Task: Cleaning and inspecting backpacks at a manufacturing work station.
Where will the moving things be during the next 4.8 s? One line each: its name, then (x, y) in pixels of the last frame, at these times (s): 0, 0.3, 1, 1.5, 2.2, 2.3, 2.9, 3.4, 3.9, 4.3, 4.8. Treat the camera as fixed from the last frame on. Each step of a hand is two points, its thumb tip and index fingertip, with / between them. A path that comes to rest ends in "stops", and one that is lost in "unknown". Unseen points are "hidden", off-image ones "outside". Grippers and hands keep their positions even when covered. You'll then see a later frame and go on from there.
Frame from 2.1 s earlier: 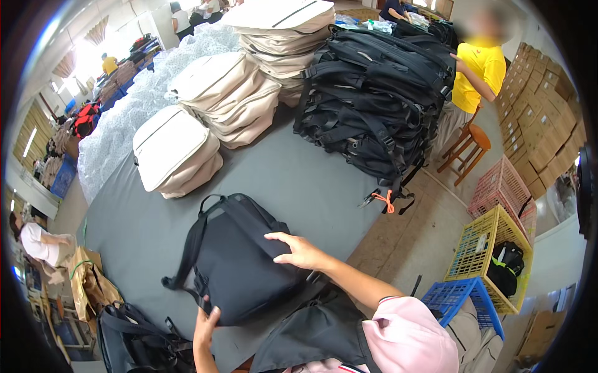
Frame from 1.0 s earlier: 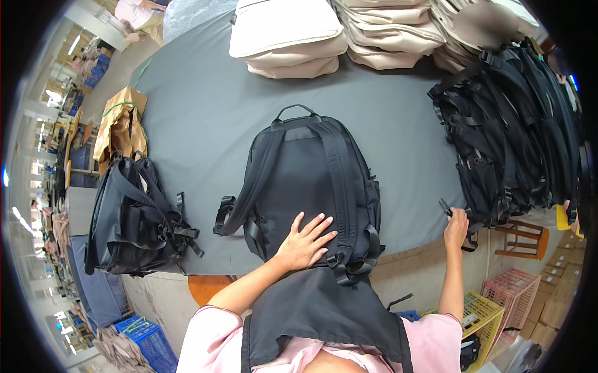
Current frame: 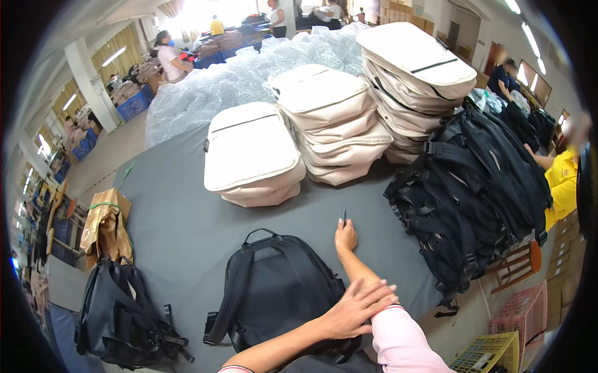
thread snips with orange cord: (345, 217) (340, 220) (335, 222) (336, 222) (335, 222) (335, 222) (332, 224) (333, 224) (340, 222) (334, 226) (327, 238)
left hand: (378, 321)/(394, 296) (370, 333)/(395, 315) (381, 326)/(400, 309) (385, 334)/(401, 314) (387, 340)/(401, 319) (394, 344)/(410, 322) (393, 346)/(410, 327) (387, 336)/(404, 318) (395, 349)/(410, 326) (378, 338)/(394, 328) (257, 237)/(257, 228)
right hand: (339, 219)/(344, 224) (336, 221)/(341, 225) (333, 224)/(338, 226) (333, 225)/(339, 228) (333, 225)/(339, 228) (333, 226)/(339, 229) (330, 227)/(337, 228) (331, 228)/(337, 230) (333, 222)/(330, 227) (326, 223)/(320, 227) (318, 238)/(319, 240)

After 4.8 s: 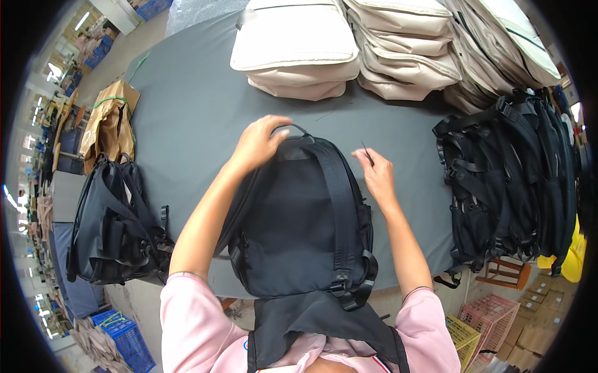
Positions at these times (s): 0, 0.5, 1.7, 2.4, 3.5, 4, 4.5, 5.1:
black backpack: (299, 216) (300, 208) (296, 206) (292, 203) (291, 204) stops
thread snips with orange cord: (368, 156) (323, 130) (323, 134) (312, 132) (315, 134) (313, 133) (317, 132) (313, 135)
left hand: (286, 133)/(288, 122) (297, 131)/(304, 128) (299, 132)/(304, 125) (292, 119)/(297, 122) (306, 123)/(301, 127) stops
right hand: (358, 152)/(357, 155) (318, 133)/(326, 129) (321, 138)/(321, 132) (304, 139)/(303, 135) (322, 137)/(317, 128) (320, 134)/(315, 127) (323, 136)/(318, 126) (319, 136)/(317, 131)

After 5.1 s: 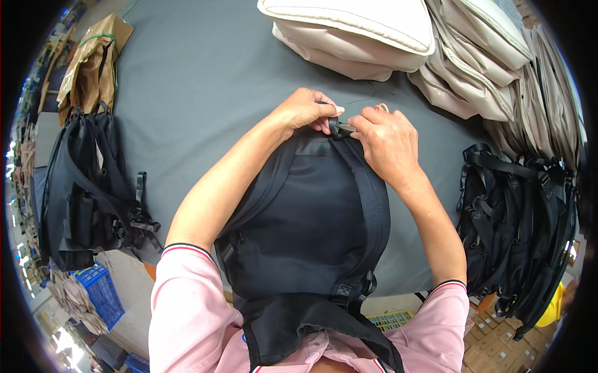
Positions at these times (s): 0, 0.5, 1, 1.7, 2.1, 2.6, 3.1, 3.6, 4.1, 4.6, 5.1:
thread snips with orange cord: (349, 129) (352, 129) (358, 133) (358, 127) (348, 129) (373, 115) (344, 107) (330, 99) (332, 103) (327, 114) (329, 112)
right hand: (357, 133)/(357, 127) (359, 135)/(357, 126) (353, 141)/(355, 130) (357, 140)/(357, 126) (356, 137)/(355, 126) (365, 121)/(369, 110) (336, 114)/(340, 116) (330, 110)/(330, 104) (329, 116)/(337, 109) (336, 120)/(334, 111) (335, 120)/(333, 111)

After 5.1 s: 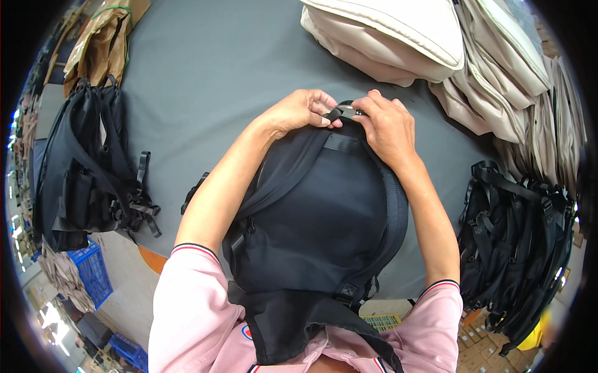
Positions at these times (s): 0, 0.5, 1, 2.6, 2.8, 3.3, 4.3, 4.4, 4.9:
thread snips with orange cord: (351, 111) (379, 132) (383, 133) (374, 180) (374, 192) (373, 191) (383, 179) (388, 184) (402, 140)
left hand: (326, 123)/(335, 108) (348, 116)/(348, 106) (370, 110)/(364, 114) (346, 137)/(340, 120) (358, 133)/(344, 129) (314, 114)/(306, 107) (295, 157)/(289, 168) (294, 175)/(282, 188) (292, 83)/(294, 90)
right hand: (356, 119)/(356, 110) (364, 137)/(372, 134) (381, 139)/(389, 129) (352, 186)/(364, 159) (351, 196)/(365, 166) (356, 190)/(372, 165) (368, 181)/(374, 164) (370, 192)/(370, 184) (383, 144)/(393, 151)

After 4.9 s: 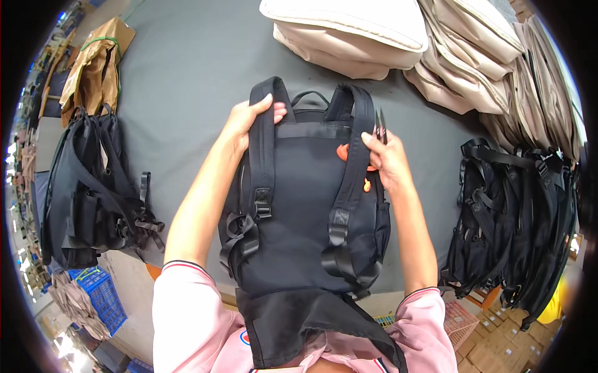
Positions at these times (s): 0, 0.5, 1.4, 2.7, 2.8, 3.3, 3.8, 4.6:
black backpack: (305, 198) (301, 194) (296, 201) (307, 228) stops
thread snips with orange cord: (380, 129) (377, 138) (341, 147) (321, 224) (318, 225) (338, 235) (329, 242) (327, 238)
left hand: (271, 93)/(275, 99) (270, 100)/(269, 104) (261, 221)/(241, 209) (296, 258)/(275, 249) (296, 262)/(279, 250) (298, 259)/(281, 248) (295, 253)/(275, 247) (292, 246)/(280, 241)
right hand: (363, 135)/(374, 141) (355, 141)/(363, 136) (332, 149)/(332, 141) (304, 240)/(314, 234) (306, 241)/(317, 234) (327, 244)/(334, 224) (332, 249)/(333, 237) (323, 247)/(324, 232)

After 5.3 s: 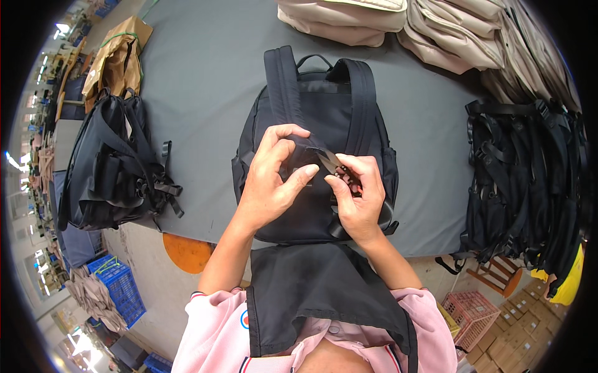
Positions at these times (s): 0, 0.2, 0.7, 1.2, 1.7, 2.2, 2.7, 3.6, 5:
black backpack: (315, 155) (314, 155) (315, 156) (312, 157) (311, 156) (311, 157) (310, 157) (307, 156) (278, 171)
thread snips with orange cord: (340, 172) (344, 169) (341, 165) (339, 161) (354, 180) (342, 161) (338, 162) hidden (304, 211)
left hand: (313, 169)/(299, 164) (307, 166)/(292, 162) (306, 168)/(291, 164) (304, 170)/(287, 162) (310, 159)/(305, 152) (316, 165)/(302, 162) (313, 169)/(300, 167) (242, 200)/(249, 200) (261, 179)/(282, 193)
right hand: (330, 177)/(343, 158) (336, 175)/(345, 156) (335, 172)/(340, 154) (336, 171)/(339, 153) (338, 188)/(358, 168) (342, 169)/(347, 154) (340, 170)/(345, 150) (286, 188)/(272, 166) (306, 217)/(310, 202)

